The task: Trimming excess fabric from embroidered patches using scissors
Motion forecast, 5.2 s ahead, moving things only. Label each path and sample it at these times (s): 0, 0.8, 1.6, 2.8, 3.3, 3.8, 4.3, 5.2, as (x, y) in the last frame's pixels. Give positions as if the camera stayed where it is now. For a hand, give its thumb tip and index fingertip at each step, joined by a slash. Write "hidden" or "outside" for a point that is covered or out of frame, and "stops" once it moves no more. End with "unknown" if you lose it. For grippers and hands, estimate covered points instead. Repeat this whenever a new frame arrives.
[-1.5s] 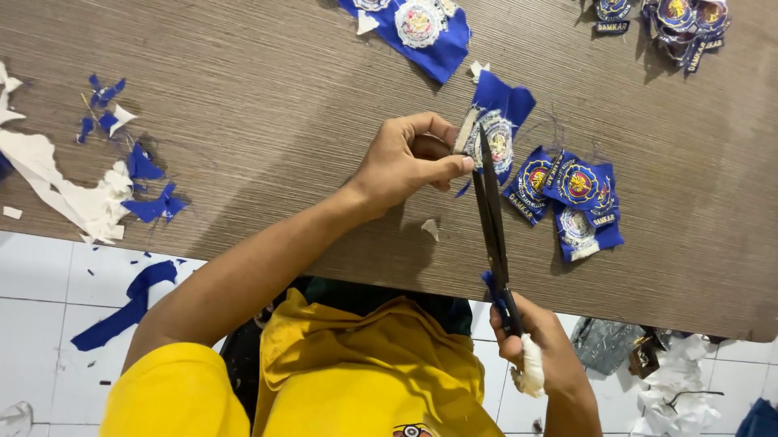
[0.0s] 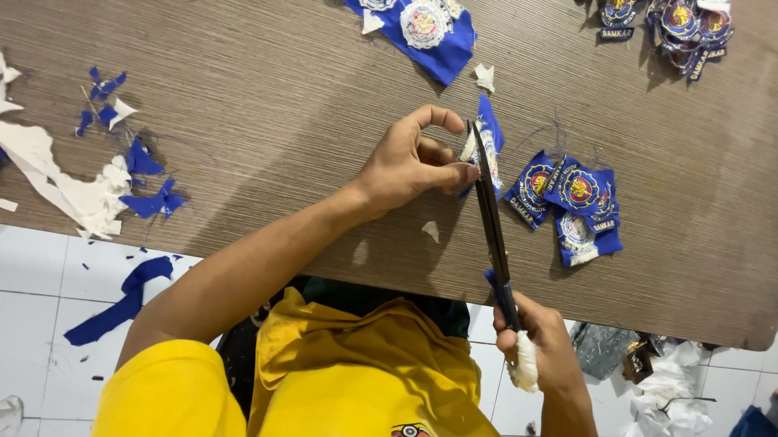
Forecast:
blue fabric patch with white round embroidery: (484, 143) (501, 137) (488, 137) (485, 149) (490, 147) (488, 157) (483, 157) (478, 183)
left hand: (475, 178)/(462, 135) (471, 154)/(467, 151) (476, 177)/(463, 167) (485, 198)/(478, 184) (486, 180)/(470, 179) (487, 193)/(478, 190) (486, 197)/(479, 187) (491, 194)/(467, 196)
right hand: (490, 323)/(496, 327) (489, 330)/(488, 326) (506, 353)/(474, 330) (498, 342)/(474, 321) (474, 303)/(494, 317) (522, 357)/(475, 324) (506, 351)/(475, 321) (501, 348)/(474, 321)

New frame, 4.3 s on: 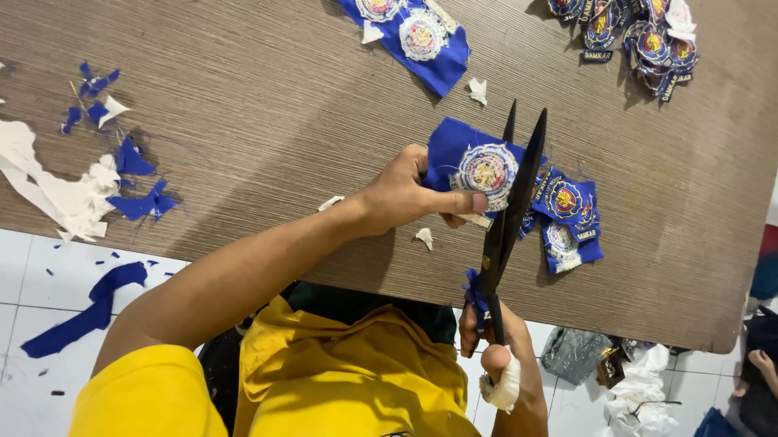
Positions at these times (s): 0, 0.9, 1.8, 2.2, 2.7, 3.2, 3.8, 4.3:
blue fabric patch with white round embroidery: (481, 168) (477, 192) (474, 195) (466, 194) (463, 198) (471, 209) (476, 215) (465, 178)
left hand: (484, 206)/(476, 196) (490, 203)/(466, 205) (484, 204)/(470, 204) (481, 203)/(462, 203) (484, 202)/(474, 195) (489, 205)/(478, 203) (491, 207)/(483, 211) (481, 181)/(477, 175)
right hand: (502, 355)/(468, 327) (498, 353)/(467, 327) (489, 347)/(471, 327) (487, 349)/(475, 334) (495, 352)/(469, 331) (489, 347)/(463, 326) (487, 348)/(464, 328) (502, 350)/(466, 329)

